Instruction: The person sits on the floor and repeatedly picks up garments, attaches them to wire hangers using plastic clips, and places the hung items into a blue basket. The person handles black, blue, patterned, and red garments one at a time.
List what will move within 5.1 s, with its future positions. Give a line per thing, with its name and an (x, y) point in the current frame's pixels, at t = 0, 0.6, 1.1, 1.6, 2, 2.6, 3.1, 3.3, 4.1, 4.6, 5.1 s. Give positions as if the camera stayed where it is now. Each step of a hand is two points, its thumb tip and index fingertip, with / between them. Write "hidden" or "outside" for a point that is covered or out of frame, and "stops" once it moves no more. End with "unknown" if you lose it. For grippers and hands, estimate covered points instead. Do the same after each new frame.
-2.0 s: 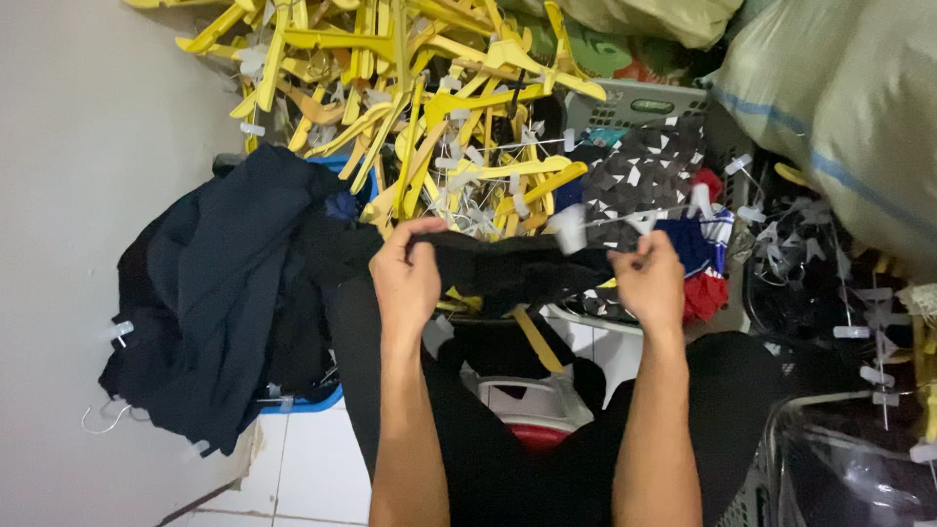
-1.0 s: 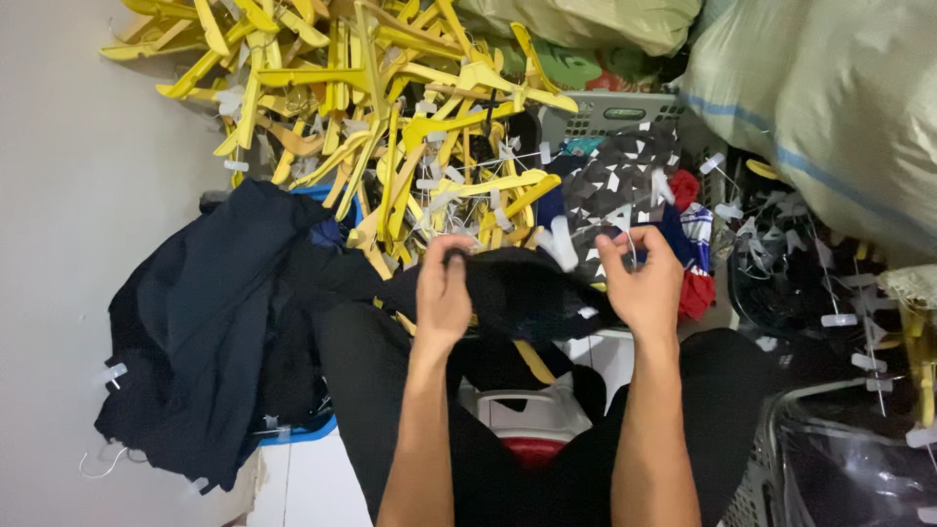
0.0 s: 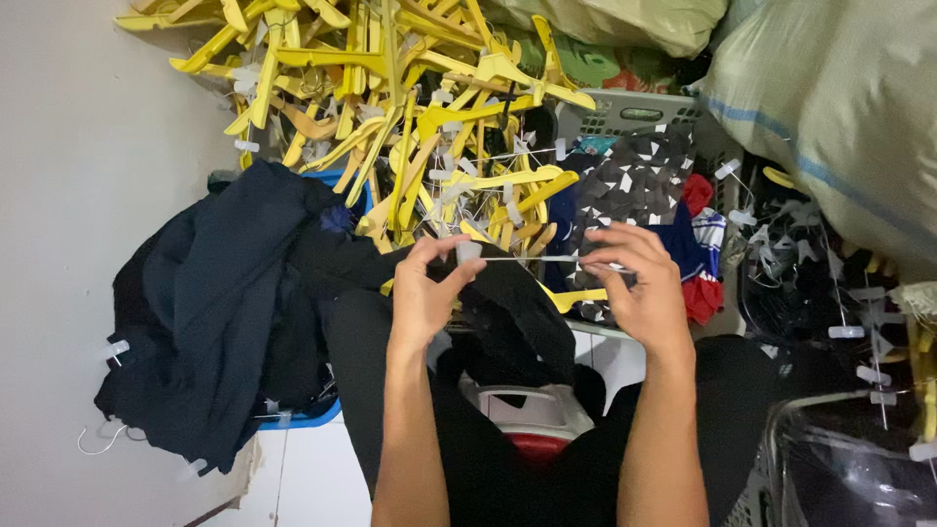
black shorts: (512, 315) (507, 320) (509, 315) (521, 321) (501, 306) (554, 284) (536, 272) (532, 268) (529, 266) (518, 280) (526, 272)
wire clip hanger: (564, 259) (573, 272) (560, 284) (551, 268) (534, 268) (672, 260) (676, 258) (664, 259) (687, 252) (668, 259) (618, 259)
left hand: (481, 265)/(468, 240) (488, 254)/(481, 246) (500, 258)/(498, 238) (516, 274)/(516, 254) (476, 273)/(483, 240) (507, 281)/(485, 240) (432, 271)/(436, 251) (450, 271)/(431, 266) (426, 276)/(438, 248) (464, 296)/(448, 258) (483, 253)/(480, 235)
right hand: (597, 267)/(588, 257) (607, 243)/(626, 237) (644, 230)/(686, 208) (534, 269)/(547, 251) (512, 284)/(528, 244) (639, 264)/(631, 237) (647, 248)/(646, 237) (636, 241)/(645, 241) (644, 239)/(648, 232) (632, 240)/(642, 240) (608, 281)/(602, 225)

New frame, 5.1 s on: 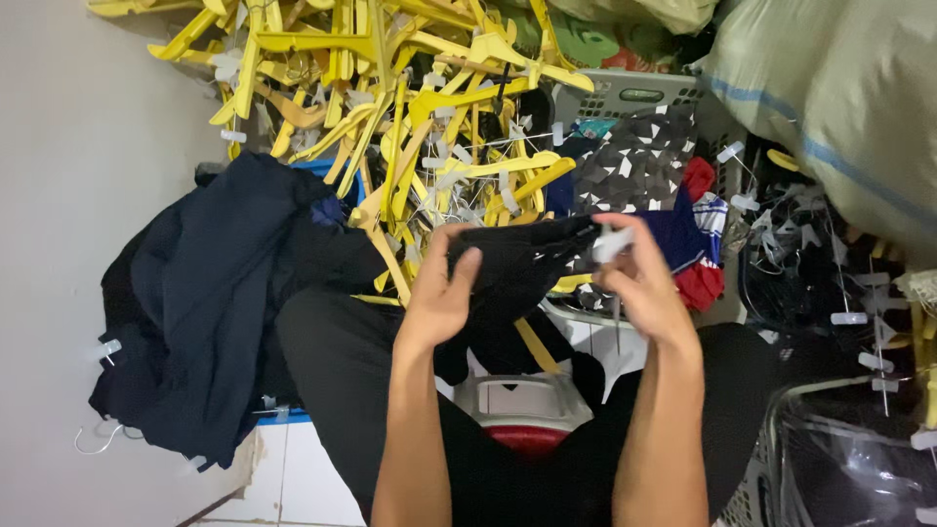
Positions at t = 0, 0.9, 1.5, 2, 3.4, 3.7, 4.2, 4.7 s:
black shorts: (520, 271) (513, 289) (514, 305) (514, 303) (492, 289) (496, 288) (496, 301) (464, 315)
wire clip hanger: (613, 256) (568, 253) (584, 264) (587, 262) (570, 249) (568, 308) (507, 249) (465, 271)
left hand: (475, 252)/(472, 233) (497, 264)/(510, 247) (513, 273)/(511, 262) (511, 278)/(515, 265) (457, 255)/(460, 243) (453, 271)/(465, 263) (388, 246)/(400, 237) (558, 265)/(567, 229)
right hand: (603, 279)/(598, 222) (562, 262)/(572, 247) (555, 260)/(556, 258) (555, 256)/(557, 256) (530, 270)/(552, 229) (539, 277)/(544, 255) (629, 287)/(599, 254) (545, 285)/(539, 273)

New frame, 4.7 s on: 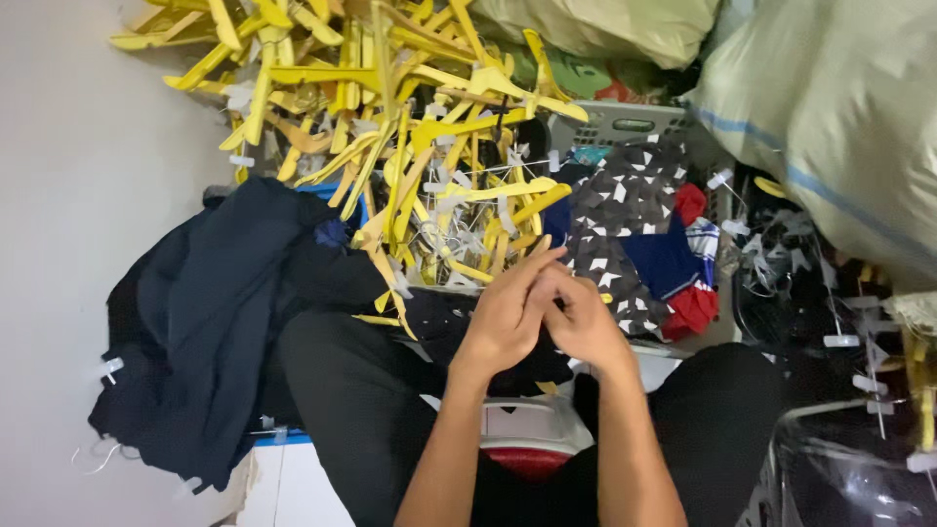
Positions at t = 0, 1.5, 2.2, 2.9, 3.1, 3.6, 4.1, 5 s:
black shorts: (461, 329) (522, 341) (516, 339) (515, 343) (517, 339) (514, 349) (531, 303) (529, 300)
wire clip hanger: (461, 287) (448, 318) (445, 325) (443, 330) (443, 326) (448, 310) (524, 246) (539, 244)
left hand: (550, 277)/(558, 243) (516, 285)/(512, 271) (495, 268)/(494, 271) (501, 275)/(504, 277) (515, 281)/(516, 283) (526, 291)/(526, 270) (412, 256)/(387, 232) (415, 256)/(418, 241)
right hand: (540, 298)/(534, 286) (541, 285)/(536, 256) (531, 290)/(527, 277) (530, 294)/(538, 282) (538, 288)/(546, 286) (521, 319)/(516, 286) (630, 270)/(621, 265) (639, 254)/(634, 250)

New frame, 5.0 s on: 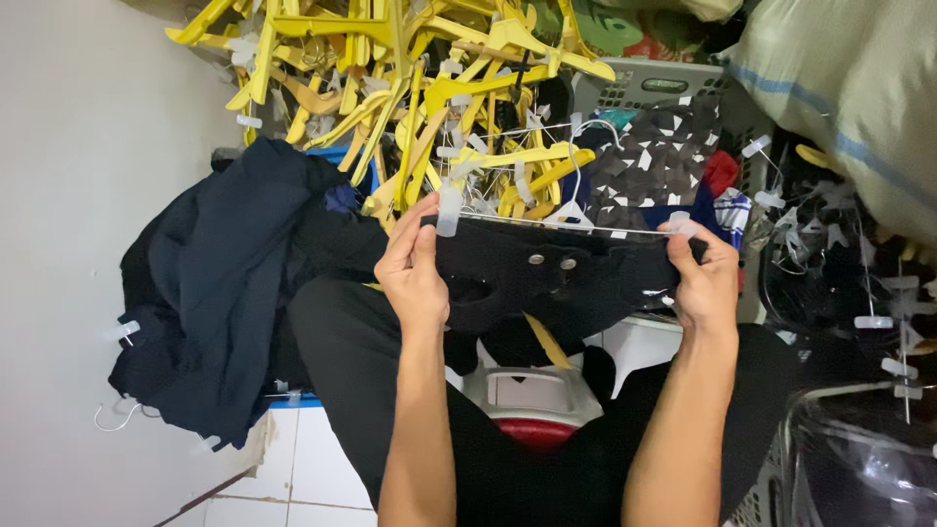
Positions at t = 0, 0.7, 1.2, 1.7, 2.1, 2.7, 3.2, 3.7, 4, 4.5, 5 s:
black shorts: (549, 278) (540, 272) (538, 178) (509, 206) (513, 217) (382, 176) (211, 288) stops
wire clip hanger: (565, 220) (542, 197) (571, 118) (454, 174) (466, 156) (279, 165) (155, 388) stops
left hand: (432, 225)/(435, 209) (431, 228)/(393, 199) (552, 259)/(541, 204) (493, 241)/(484, 204) (490, 252)/(485, 205) (340, 259)/(315, 223) (241, 339)/(232, 403) (349, 260)/(300, 280) (431, 245)/(395, 240) (465, 250)/(444, 241) (466, 253)/(453, 240)
right hand: (671, 236)/(666, 231) (660, 224)/(664, 211) (656, 224)/(669, 195) (552, 290)/(536, 251) (560, 261)/(566, 212) (445, 244)/(447, 189) (343, 294)/(334, 247) (388, 269)/(389, 227) (451, 251)/(458, 213) (525, 242)/(532, 214) (508, 241)/(503, 216)

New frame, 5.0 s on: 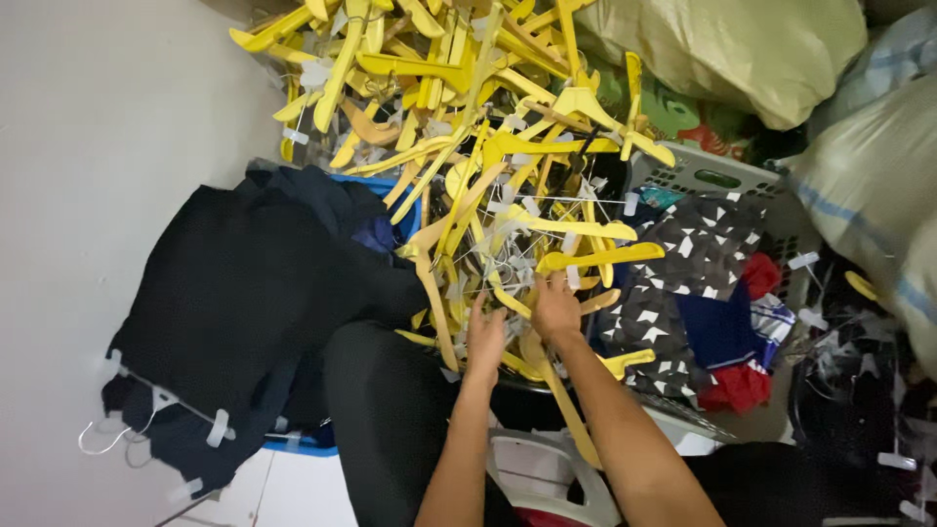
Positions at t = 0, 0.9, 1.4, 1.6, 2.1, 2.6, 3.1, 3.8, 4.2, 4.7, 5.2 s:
wire clip hanger: hidden (592, 312) (553, 316) (552, 309) (529, 294) (522, 290) (525, 293) (513, 303) (531, 327) (614, 363) (684, 355)
navy blue garment: (717, 328) (717, 328) (717, 328) (717, 328) (701, 321) (637, 273) (640, 353) (728, 327) (666, 392) (651, 374) (626, 391)
left hand: (502, 309)/(487, 290) (569, 332)/(576, 314) (558, 324)/(569, 326) (552, 318)/(563, 314) (529, 302)/(538, 311) (524, 304)/(535, 305) (526, 306)/(530, 329) (511, 317)/(518, 344) (519, 335)/(552, 323) (619, 390)/(625, 367) (639, 461)/(616, 384)
right hand: (539, 298)/(538, 272) (619, 329)/(617, 319) (667, 348)/(667, 324) (629, 314)/(630, 298) (573, 291)/(585, 272) (616, 297)/(620, 299) (683, 356)/(689, 339) (797, 420)/(792, 363) (735, 419)/(729, 383) (629, 400)/(623, 355) (736, 378)/(690, 354)

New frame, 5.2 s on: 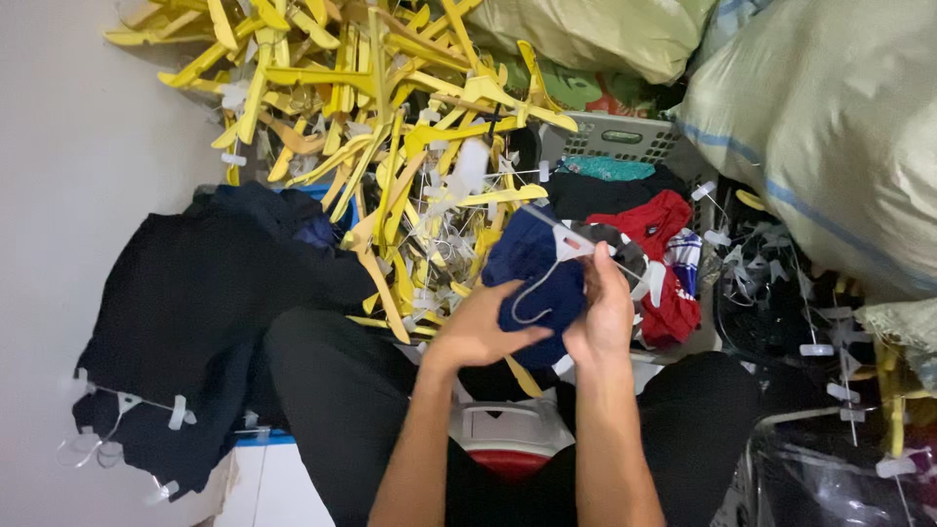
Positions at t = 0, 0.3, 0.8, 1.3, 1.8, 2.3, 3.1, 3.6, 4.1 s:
wire clip hanger: (568, 242) (692, 248) (553, 329) (579, 287) (624, 290) (699, 299) (596, 268) (553, 295) (558, 321)
navy blue garment: (533, 285) (503, 270) (510, 275) (512, 278) (536, 278) (557, 298) (524, 311) (497, 305) (492, 318)
left hand: (550, 337)/(527, 284) (453, 273)/(445, 247) (487, 300)/(484, 265) (487, 317)/(491, 258) (524, 331)/(505, 278) (477, 335)/(465, 292) (495, 288)/(508, 264) (492, 292)/(491, 265) (498, 332)/(488, 295)
right hand: (607, 248)/(575, 241) (731, 264)/(694, 249) (520, 303)/(532, 301) (544, 270)/(533, 242) (564, 288)/(582, 266) (635, 288)/(652, 260) (609, 261)/(572, 243) (516, 311)/(518, 286) (518, 320)/(506, 302)

